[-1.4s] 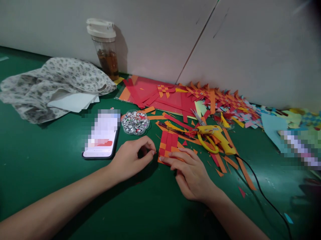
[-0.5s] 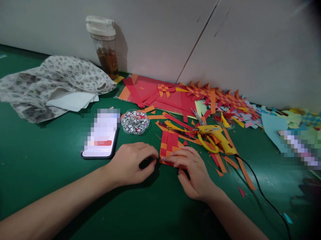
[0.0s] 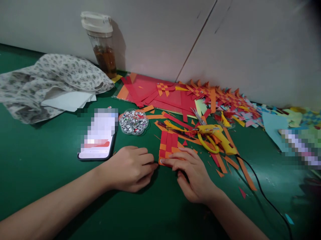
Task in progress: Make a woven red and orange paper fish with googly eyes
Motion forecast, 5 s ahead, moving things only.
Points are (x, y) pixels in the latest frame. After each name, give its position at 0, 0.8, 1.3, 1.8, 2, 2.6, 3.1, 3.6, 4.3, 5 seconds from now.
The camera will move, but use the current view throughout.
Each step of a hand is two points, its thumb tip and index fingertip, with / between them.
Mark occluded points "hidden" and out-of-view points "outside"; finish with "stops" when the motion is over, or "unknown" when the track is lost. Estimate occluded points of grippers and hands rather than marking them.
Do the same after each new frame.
woven red and orange paper fish: (169, 147) (169, 147) (169, 147) (169, 147) (169, 147) (169, 147) (169, 147) (169, 147) (173, 153) (153, 143)
left hand: (153, 171)/(157, 167) (153, 171)/(155, 168) (153, 171)/(156, 168) (153, 171)/(152, 170) (153, 172)/(152, 170) (154, 172)/(152, 169) (154, 173)/(151, 170) (154, 171)/(150, 171) (153, 172)/(156, 168) (170, 166)/(166, 156)
right hand: (182, 173)/(170, 170) (184, 169)/(182, 167) (182, 171)/(175, 169) (181, 173)/(169, 170) (180, 173)/(169, 171) (179, 173)/(166, 169) (180, 173)/(167, 171) (184, 169)/(183, 170) (177, 171)/(176, 164) (164, 181)/(159, 168)

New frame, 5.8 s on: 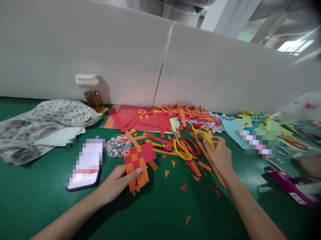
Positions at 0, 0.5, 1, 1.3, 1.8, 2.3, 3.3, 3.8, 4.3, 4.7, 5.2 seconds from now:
woven red and orange paper fish: (137, 162) (138, 160) (136, 158) (136, 155) (142, 153) (144, 150) (145, 153) stops
scissors with yellow and red handles: (182, 143) (180, 143) (184, 142) (198, 138) (170, 172) (164, 164) (163, 162) stops
left hand: (141, 168)/(142, 179) (137, 167)/(144, 170) (136, 159)/(142, 158) (138, 156)/(140, 152) (140, 147)/(143, 145) (145, 147)/(146, 145) (147, 151)/(148, 147) stops
right hand: (205, 142)/(212, 138) (187, 146)/(192, 141) (187, 146)/(191, 143) (198, 131)/(187, 143) (166, 182)/(174, 178) (157, 173)/(170, 163) (159, 167)/(168, 157) (157, 167)/(166, 157) (154, 167)/(165, 159) (156, 168)/(166, 162) (156, 168)/(166, 162)

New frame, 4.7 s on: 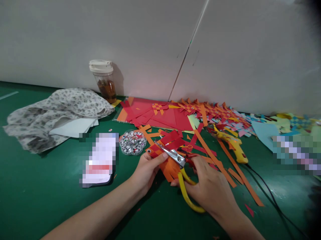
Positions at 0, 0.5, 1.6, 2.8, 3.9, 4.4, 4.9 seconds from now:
woven red and orange paper fish: (164, 156) (163, 156) (164, 156) (165, 157) (165, 157) (166, 156) (173, 157)
scissors with yellow and red handles: (183, 166) (183, 166) (183, 166) (190, 164) (198, 164) (194, 169) (216, 164)
left hand: (168, 153)/(170, 149) (168, 154)/(170, 150) (165, 151)/(168, 148) (165, 149)/(167, 145) (169, 150)/(169, 146) (170, 151)/(170, 148) (175, 152)/(180, 144)
right hand: (176, 174)/(188, 168) (176, 175)/(189, 169) (177, 173)/(190, 171) (185, 170)/(194, 162) (185, 170)/(192, 168) (182, 176)/(195, 172) (201, 160)/(202, 162)

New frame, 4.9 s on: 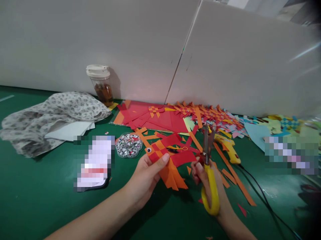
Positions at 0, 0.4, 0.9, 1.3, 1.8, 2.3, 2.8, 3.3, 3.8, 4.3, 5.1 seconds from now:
woven red and orange paper fish: (166, 159) (163, 156) (162, 158) (163, 162) (163, 162) (164, 163) (166, 164) (167, 164) (167, 165) (167, 165) (159, 152)
scissors with yellow and red handles: (207, 165) (190, 175) (186, 176) (185, 179) (185, 179) (185, 182) (186, 182) (187, 182) (189, 183) (189, 181) (207, 166)
left hand: (168, 154)/(173, 146) (165, 151)/(169, 146) (167, 153)/(163, 151) (168, 159)/(162, 155) (169, 158)/(163, 155) (172, 160)/(165, 154) (178, 170)/(168, 158) (178, 169)/(169, 160) (178, 168)/(170, 158) (179, 168)/(170, 159) (163, 148)/(159, 146)
right hand: (193, 161)/(195, 163) (178, 177)/(185, 172) (181, 183)/(186, 173) (181, 185)/(185, 173) (178, 185)/(185, 171) (178, 187)/(182, 172) (178, 183)/(183, 174) (183, 182)/(187, 178) (183, 181)/(190, 177) (182, 182)/(192, 180) (196, 167)/(195, 169)

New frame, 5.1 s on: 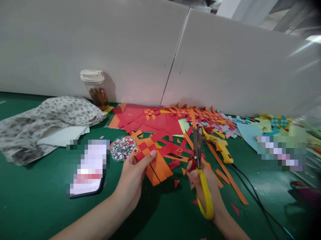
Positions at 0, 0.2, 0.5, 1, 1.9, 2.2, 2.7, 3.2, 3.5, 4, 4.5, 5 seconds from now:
woven red and orange paper fish: (152, 155) (152, 154) (155, 159) (163, 165) (145, 145) (148, 146) (152, 152) (154, 154) stops
scissors with yellow and red handles: (199, 167) (198, 164) (193, 166) (205, 163) (178, 170) (177, 172) (177, 172) (178, 173) (178, 174) (179, 174) stops
left hand: (156, 151)/(153, 148) (153, 150)/(151, 146) (160, 157)/(154, 152) (152, 148)/(159, 155) (152, 145)/(147, 137) (155, 150)/(150, 139) (158, 156)/(150, 145) (162, 161)/(151, 149) (162, 161)/(151, 150) (163, 160)/(153, 148) (162, 161)/(153, 148) (161, 158)/(154, 149)
right hand: (189, 168)/(188, 170) (190, 161)/(187, 170) (172, 175)/(182, 168) (183, 167)/(193, 162) (174, 175)/(182, 173) (173, 177)/(181, 172) (168, 177)/(183, 171) (167, 177)/(181, 168) (167, 178)/(181, 170) (167, 181)/(184, 174) stops

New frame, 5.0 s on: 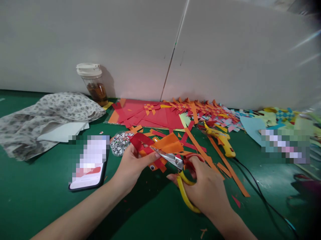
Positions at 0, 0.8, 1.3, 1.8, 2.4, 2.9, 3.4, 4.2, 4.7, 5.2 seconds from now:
woven red and orange paper fish: (155, 149) (155, 150) (155, 149) (155, 149) (154, 149) (154, 149) (151, 147) (150, 145) (148, 142) (149, 145)
scissors with yellow and red handles: (182, 167) (183, 169) (182, 167) (182, 167) (182, 167) (182, 166) (181, 165) (194, 150) (189, 155) (180, 164)
left hand: (161, 152)/(154, 143) (161, 153)/(154, 147) (159, 151)/(152, 146) (159, 152)/(152, 154) (159, 151)/(152, 154) (158, 151)/(149, 155) (156, 149)/(145, 153) (153, 146)/(149, 145) (152, 143)/(146, 139) (156, 149)/(152, 144)
right hand: (169, 175)/(186, 167) (171, 173)/(185, 168) (175, 170)/(186, 166) (173, 170)/(185, 166) (173, 171)/(186, 167) (175, 169)/(188, 167) (177, 169)/(189, 167) (186, 155)/(196, 154) (181, 161)/(191, 156) (171, 170)/(185, 158)

